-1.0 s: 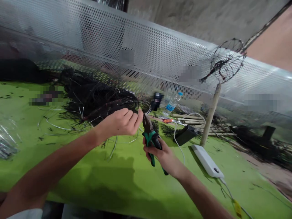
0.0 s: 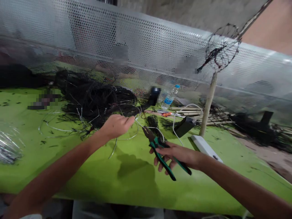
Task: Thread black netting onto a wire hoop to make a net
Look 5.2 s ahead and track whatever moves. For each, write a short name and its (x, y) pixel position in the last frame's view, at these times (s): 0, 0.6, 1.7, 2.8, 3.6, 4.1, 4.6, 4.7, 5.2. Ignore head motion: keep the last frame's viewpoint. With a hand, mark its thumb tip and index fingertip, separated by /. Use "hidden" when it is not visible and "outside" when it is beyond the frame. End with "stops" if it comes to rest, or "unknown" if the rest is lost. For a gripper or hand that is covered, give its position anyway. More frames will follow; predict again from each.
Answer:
green-handled pliers: (157, 145) (143, 143) hidden (54, 145) stops
wire hoop with black netting: (119, 114) (109, 90) (163, 107) (162, 118) (170, 124) (172, 129) (155, 126) (151, 127) (142, 149)
left hand: (130, 120)/(132, 119) (104, 64)/(110, 55) (162, 37)/(164, 48) (160, 92)/(167, 92) (178, 140)/(173, 139) (180, 152)/(177, 145) (165, 108)/(155, 104) (159, 102)/(151, 101) (147, 99)/(141, 109)
right hand: (153, 149)/(152, 152) (139, 147)/(137, 149) unknown

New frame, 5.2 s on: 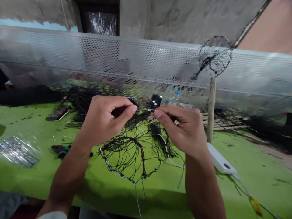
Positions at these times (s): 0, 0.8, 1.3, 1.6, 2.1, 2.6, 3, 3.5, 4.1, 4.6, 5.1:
wire hoop with black netting: (134, 148) (133, 146) (134, 147) (135, 142) (133, 143) (141, 143) (138, 133) (136, 137) (134, 141) (133, 145) (140, 125)
left hand: (136, 107)/(132, 115) (137, 108)/(138, 111) (136, 106)/(135, 116) (135, 101)/(135, 112) (133, 101)/(132, 111) (138, 117)/(137, 122) (129, 113)/(129, 119) (127, 116)/(127, 122) (126, 117)/(125, 123) (130, 122)/(130, 127) (127, 114)/(129, 111)
right hand: (153, 112)/(152, 119) (148, 115)/(140, 108) (147, 114)/(140, 107) (147, 110)/(140, 104) (148, 116)/(142, 107) (150, 117)/(143, 115) (156, 122)/(149, 118) (156, 126)/(145, 127) (157, 128)/(143, 125) (144, 132)/(141, 137) (160, 119)/(157, 126)

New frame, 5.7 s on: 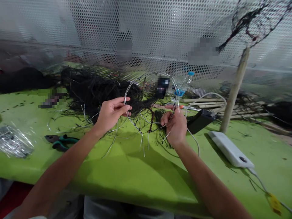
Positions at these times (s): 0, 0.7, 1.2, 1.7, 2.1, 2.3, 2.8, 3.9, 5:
wire hoop with black netting: (151, 104) (143, 114) (139, 120) (136, 121) (133, 129) (134, 131) (131, 144) (137, 149) (146, 146)
left hand: (131, 105)/(130, 99) (121, 95)/(126, 102) (123, 101)/(125, 105) (121, 101)/(121, 106) (124, 105)/(124, 110) (125, 105)/(125, 112) (131, 114)/(130, 120) (132, 121)/(133, 123) (134, 131)/(129, 133)
right hand: (177, 106)/(166, 108) (163, 113)/(161, 118) (157, 117)/(153, 126) (154, 120)/(146, 124) (157, 106)/(156, 105) (143, 107)/(140, 104) (136, 116)/(135, 118) (139, 119)/(137, 121) (145, 119)/(145, 121)

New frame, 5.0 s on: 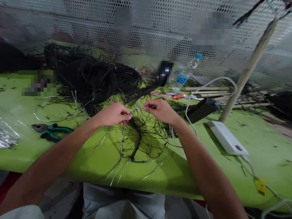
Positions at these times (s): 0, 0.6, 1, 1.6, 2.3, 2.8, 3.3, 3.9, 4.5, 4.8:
wire hoop with black netting: (144, 136) (146, 135) (145, 144) (146, 150) (148, 121) (147, 130) (146, 133) (135, 133) (143, 131) (145, 133)
left hand: (131, 120)/(127, 122) (134, 112)/(133, 118) (134, 125)/(131, 131) (127, 131)/(128, 135) (128, 110)/(131, 115) (152, 123)/(154, 105) unknown
right hand: (144, 107)/(144, 110) (143, 109)/(137, 107) (138, 124)/(139, 125) (137, 126)/(140, 129) (163, 102)/(157, 103) (154, 104)/(149, 103) (153, 108)/(149, 101) (162, 101)/(155, 101) (163, 106)/(158, 108) (164, 107)/(159, 106)

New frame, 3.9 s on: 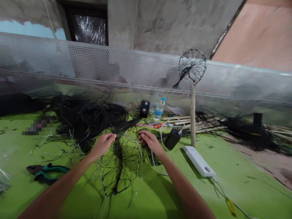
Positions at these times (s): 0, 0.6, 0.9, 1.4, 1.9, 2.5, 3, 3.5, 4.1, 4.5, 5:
wire hoop with black netting: (120, 164) (127, 161) (130, 162) stops
short thin wire piece: hidden hidden hidden hidden hidden hidden hidden hidden hidden (148, 113) (116, 126)
left hand: (118, 138)/(116, 138) (121, 142)/(123, 140) (120, 145)/(122, 138) (119, 146)/(119, 140) (106, 139)/(106, 135) (92, 143)/(95, 143) (113, 149)/(116, 147) (111, 157)/(114, 154) (110, 158)/(113, 156) (110, 157)/(114, 155) (98, 145)/(101, 136)
right hand: (141, 134)/(137, 134) (145, 137)/(141, 139) (146, 137)/(143, 137) (143, 143)/(142, 142) (141, 146)/(142, 141) (145, 143)/(142, 142) (148, 124)/(150, 121) unknown

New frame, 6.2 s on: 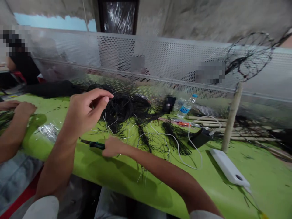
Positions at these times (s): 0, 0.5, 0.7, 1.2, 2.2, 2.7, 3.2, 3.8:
green-handled pliers: (95, 145) (166, 113) (163, 114) (158, 118) (149, 117) (100, 134) (105, 127) (105, 127)
short thin wire piece: (121, 90) (148, 97) (156, 99) (155, 108) (143, 104) (96, 90) (130, 97) (148, 113)
left hand: (107, 100)/(111, 100) (137, 104)/(142, 103) (145, 105)/(149, 105) (151, 111)/(152, 113) (139, 106)/(139, 109) (88, 91)/(92, 91) (120, 101)/(122, 102) (146, 110)/(147, 112)
right hand: (104, 154)/(102, 150) (154, 128)/(153, 119) (154, 130)/(153, 116) (152, 130)/(153, 114) (147, 131)/(144, 121) (105, 143)/(105, 134) (118, 126)/(117, 121) (148, 121)/(146, 121)

